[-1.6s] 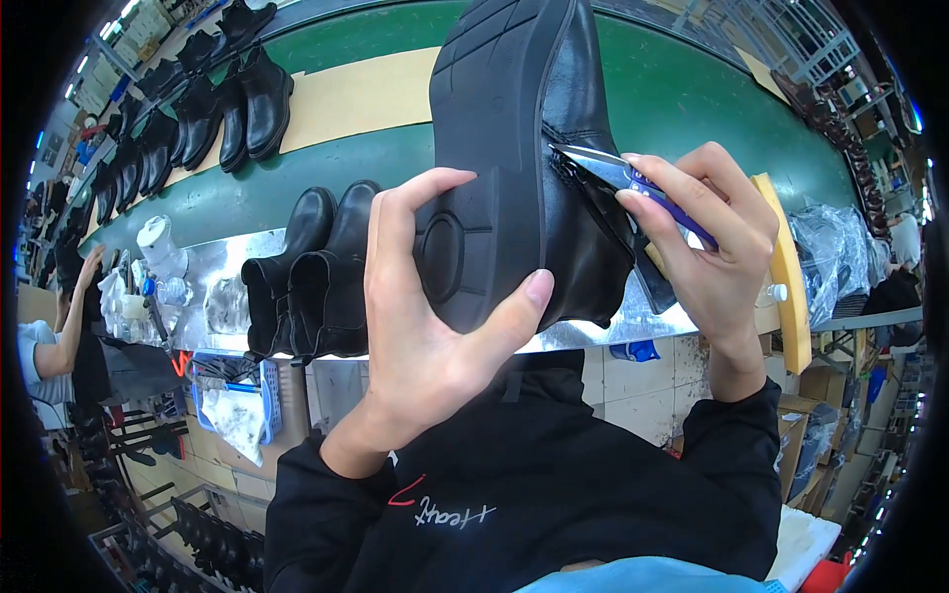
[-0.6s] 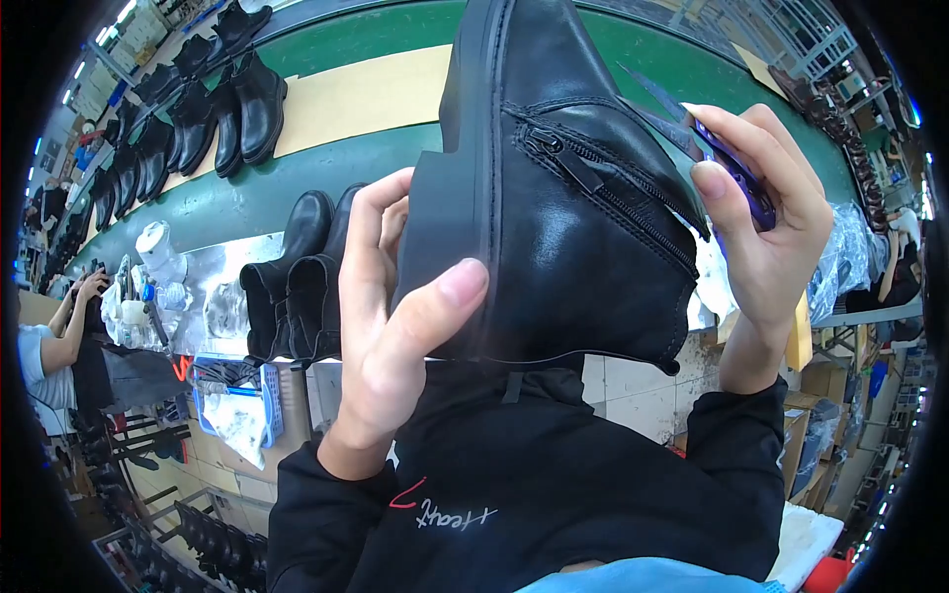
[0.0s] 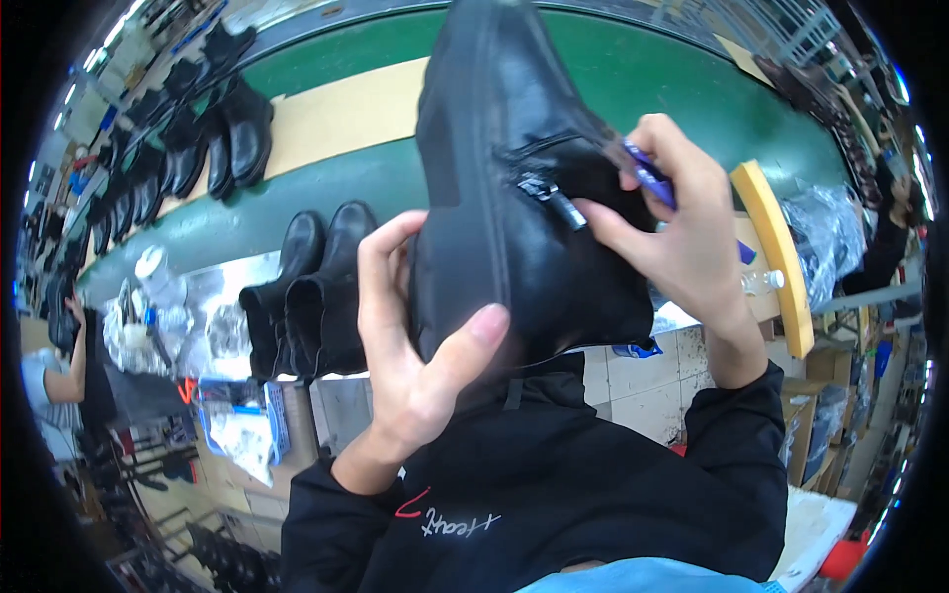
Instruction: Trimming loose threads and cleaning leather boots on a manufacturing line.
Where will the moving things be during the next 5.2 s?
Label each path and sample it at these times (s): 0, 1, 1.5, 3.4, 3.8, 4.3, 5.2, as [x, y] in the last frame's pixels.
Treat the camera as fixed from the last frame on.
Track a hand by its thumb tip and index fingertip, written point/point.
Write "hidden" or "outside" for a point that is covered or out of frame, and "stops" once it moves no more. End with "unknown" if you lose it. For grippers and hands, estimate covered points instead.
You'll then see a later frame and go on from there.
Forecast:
black leather ankle boot: [519, 208] [518, 271] [525, 272] [315, 123] [313, 132] [313, 132] hidden
black leather ankle boot: hidden [454, 278] [454, 278] [345, 102] [348, 122] [348, 122] hidden
black leather ankle boot: [329, 294] [329, 294] [329, 294] [329, 294] [329, 294] [329, 294] [439, 307]
purple thread snips: [635, 160] [577, 252] [600, 242] [595, 233] [573, 224] [552, 240] [529, 255]
left hand: [491, 309]/[423, 213] [490, 327]/[530, 328] [460, 417]/[493, 394] [322, 51]/[311, 55] [359, 56]/[344, 43] [383, 419]/[362, 421] [428, 365]/[425, 355]
right hand: [583, 203]/[630, 170] [563, 261]/[570, 281] [576, 238]/[583, 255] [597, 247]/[608, 271] [583, 235]/[591, 241] [555, 256]/[565, 239] [646, 261]/[656, 248]

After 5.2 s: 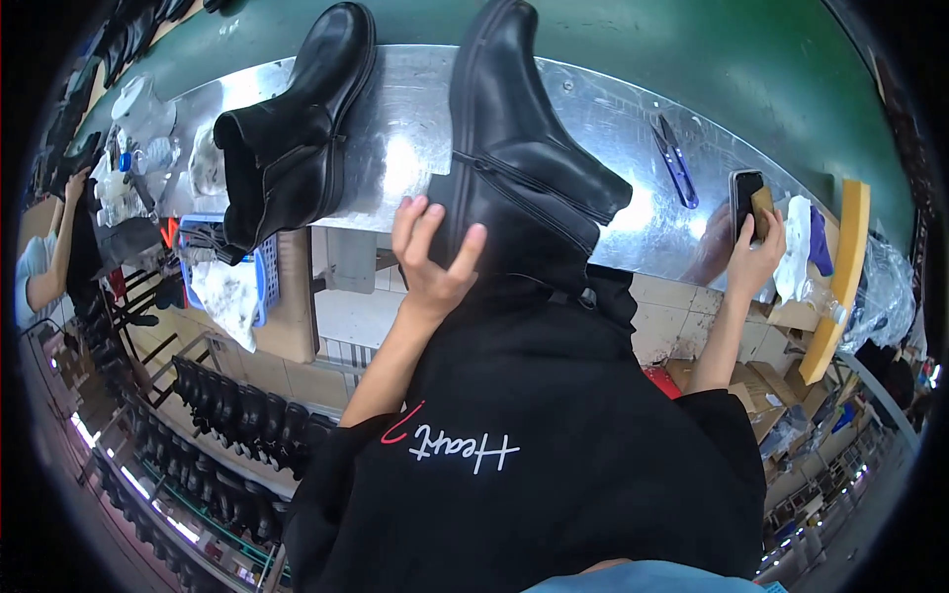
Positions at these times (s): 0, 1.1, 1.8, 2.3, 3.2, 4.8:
brown crepe rubber block: [762, 212] [580, 77] [573, 91] [581, 85] [571, 94] [572, 82]
left hand: [477, 235]/[483, 230] [515, 93]/[509, 46] [518, 99]/[508, 47] [516, 96]/[504, 43] [518, 95]/[507, 43] [526, 102]/[506, 44]
right hand: [754, 217]/[769, 211] [562, 98]/[553, 55] [549, 103]/[547, 66] [570, 63]/[581, 38] [559, 70]/[566, 36] [540, 83]/[551, 46]

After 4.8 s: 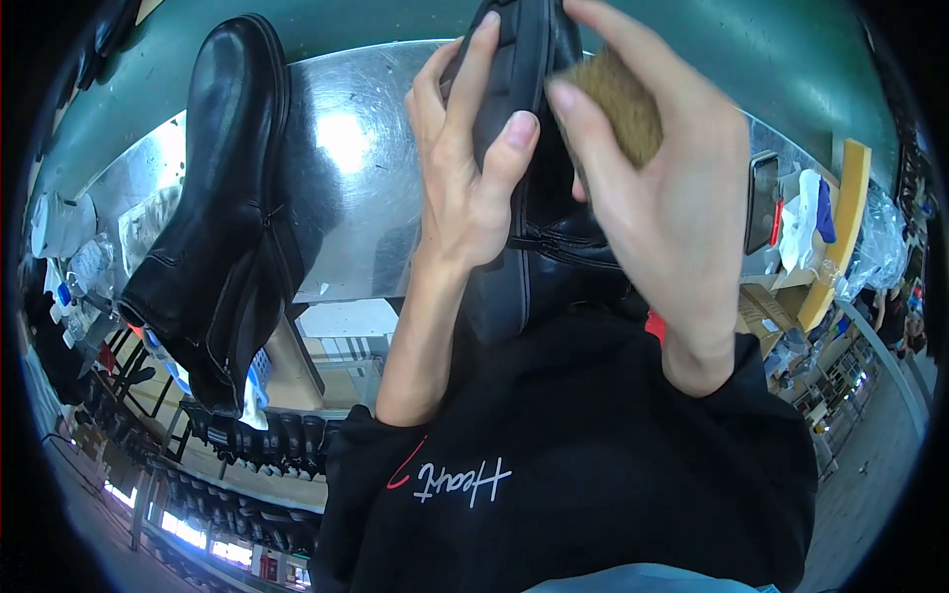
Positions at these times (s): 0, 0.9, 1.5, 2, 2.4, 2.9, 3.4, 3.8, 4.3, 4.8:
black leather ankle boot: [541, 200] [552, 192] [568, 194] [558, 190] [521, 191] [516, 194] [506, 198] [516, 197] [527, 188] [539, 203]
brown crepe rubber block: [611, 111] [605, 83] [606, 70] [642, 100] [617, 106] [604, 102] [600, 106] [600, 103] [616, 86] [609, 79]
left hand: [535, 134]/[488, 34] [541, 122]/[483, 29] [519, 121]/[472, 29] [507, 143]/[458, 32] [446, 145]/[433, 74] [391, 151]/[433, 96] [368, 155]/[419, 97] [374, 151]/[431, 97] [432, 125]/[451, 80] [457, 146]/[420, 67]
right hand: [566, 117]/[581, 54] [571, 67]/[572, 11] [563, 19]/outside [664, 77]/[642, 21] [614, 43]/[591, 30] [572, 56]/[563, 39] [536, 77]/[541, 52] [492, 79]/[512, 46] [471, 106]/[503, 58] [477, 83]/[514, 36]

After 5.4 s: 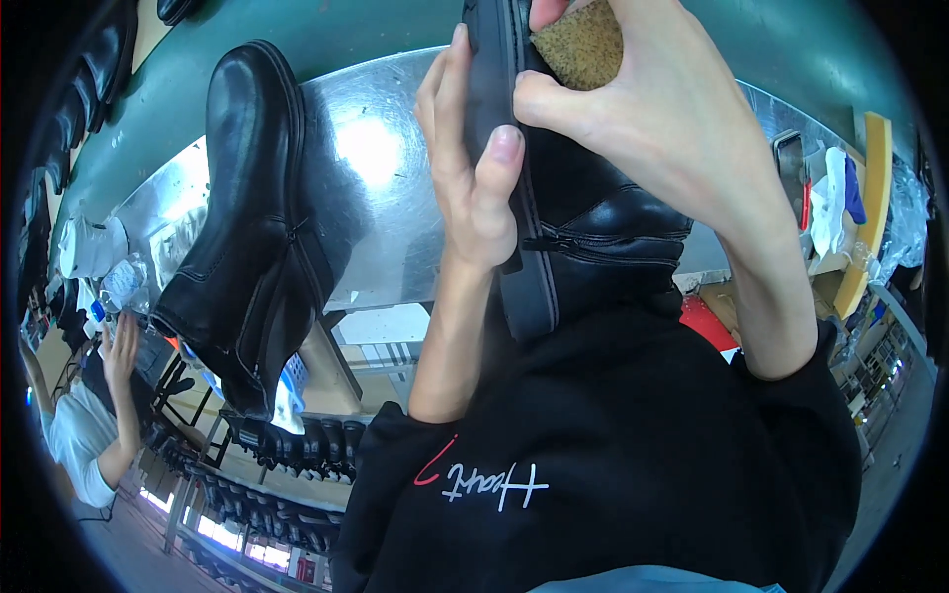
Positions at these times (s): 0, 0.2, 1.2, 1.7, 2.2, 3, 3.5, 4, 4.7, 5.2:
black leather ankle boot: [571, 200] [559, 205] [587, 346] [622, 522] [612, 541] [410, 197] [397, 122] [410, 134] [433, 167] [682, 378]
brown crepe rubber block: [581, 44] [576, 44] [672, 140] [664, 151] stops
white cloth: [827, 202] [827, 202] [827, 202] [827, 202] [827, 202] [827, 202] [812, 178] [854, 250] [816, 272] [716, 369]
left hand: [516, 141]/[457, 41] [517, 133]/[456, 36] [348, 320]/[392, 179] [381, 551]/[453, 393] [388, 557]/[491, 431] [204, 367]/[213, 256] [292, 296]/[174, 298] [339, 302]/[175, 330] [408, 292]/[326, 313] [727, 306]/[720, 301]
right hand: [505, 35]/[565, 8] [541, 45]/[558, 1] [657, 127]/[677, 103] [647, 140]/[665, 123] [639, 137]/[653, 122] [809, 210]/[821, 208] [830, 216]/[834, 214] [882, 256]/[880, 243] [842, 265]/[844, 248] [773, 324]/[755, 311]

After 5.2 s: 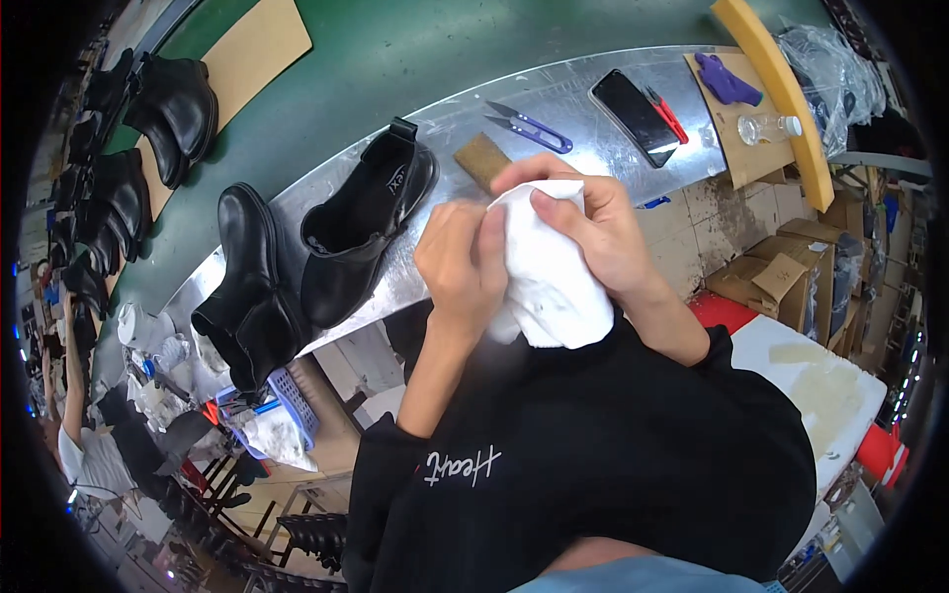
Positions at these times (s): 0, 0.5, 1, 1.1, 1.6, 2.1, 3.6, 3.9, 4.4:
white cloth: [549, 270] [533, 221] [539, 163] [554, 169] [520, 257] [523, 185] [779, 154] [748, 146] [728, 148]
small clear plastic bottle: [768, 129] [768, 129] [768, 129] [768, 129] [768, 129] [768, 129] [765, 129] [770, 110] [774, 121]
left hand: [500, 211]/[498, 212] [535, 214]/[512, 196] [554, 226]/[540, 199] [544, 255]/[529, 228] [477, 198]/[465, 210] [517, 207]/[507, 218] [260, 336]/[274, 321] [260, 328]/[264, 315] [350, 312]/[296, 292]
right hand: [529, 196]/[511, 197] [566, 168]/[480, 188] [559, 137]/[498, 172] [586, 114]/[541, 170] [522, 258]/[496, 270] [509, 186]/[468, 186] [787, 124]/[799, 131] [794, 138]/[789, 135] [772, 137]/[768, 127]

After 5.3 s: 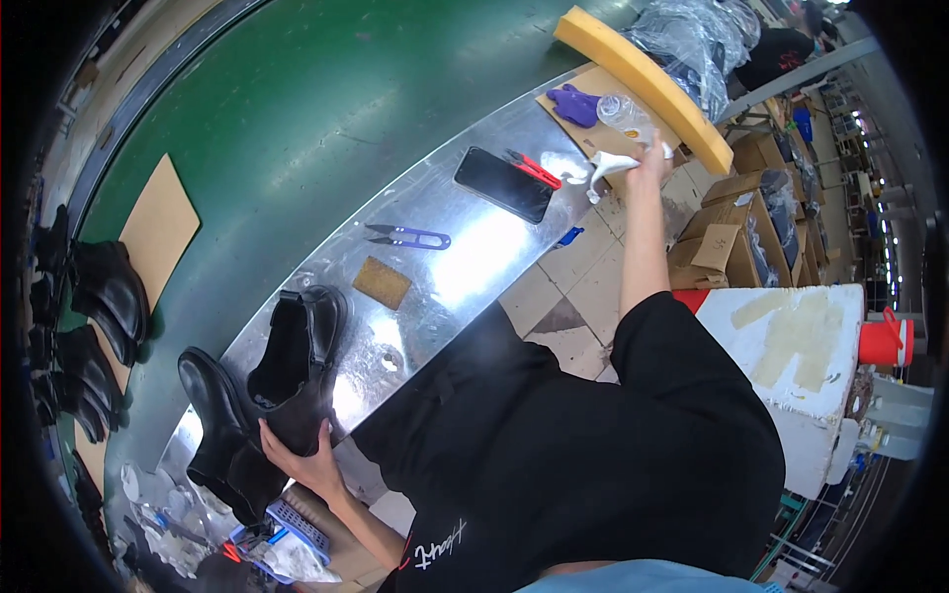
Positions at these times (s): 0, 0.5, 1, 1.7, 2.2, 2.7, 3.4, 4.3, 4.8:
black leather ankle boot: [297, 368] [307, 360] [289, 359] [385, 418] [402, 426] [401, 426] [405, 424] [410, 421] [415, 418]
white cloth: [614, 166] [665, 135] [708, 129] [432, 393] [423, 424] [422, 441] [425, 405] [435, 395] [447, 411]
small clear plastic bottle: [626, 119] [633, 132] [631, 141] stops
left hand: [319, 425]/[263, 420] [333, 416]/[260, 393] [305, 380]/[276, 363] [337, 398]/[352, 384] [333, 387]/[351, 372] [338, 388]/[355, 374] [338, 386]/[353, 371] [340, 397]/[358, 380] [362, 390]/[370, 376]
right hand: [657, 129]/[656, 129] [650, 105]/[671, 105] [732, 85]/[731, 87] [449, 403]/[421, 391] [452, 429]/[406, 436] [450, 441]/[412, 448] [452, 415]/[417, 416] [451, 409]/[434, 405] [477, 425]/[432, 417]

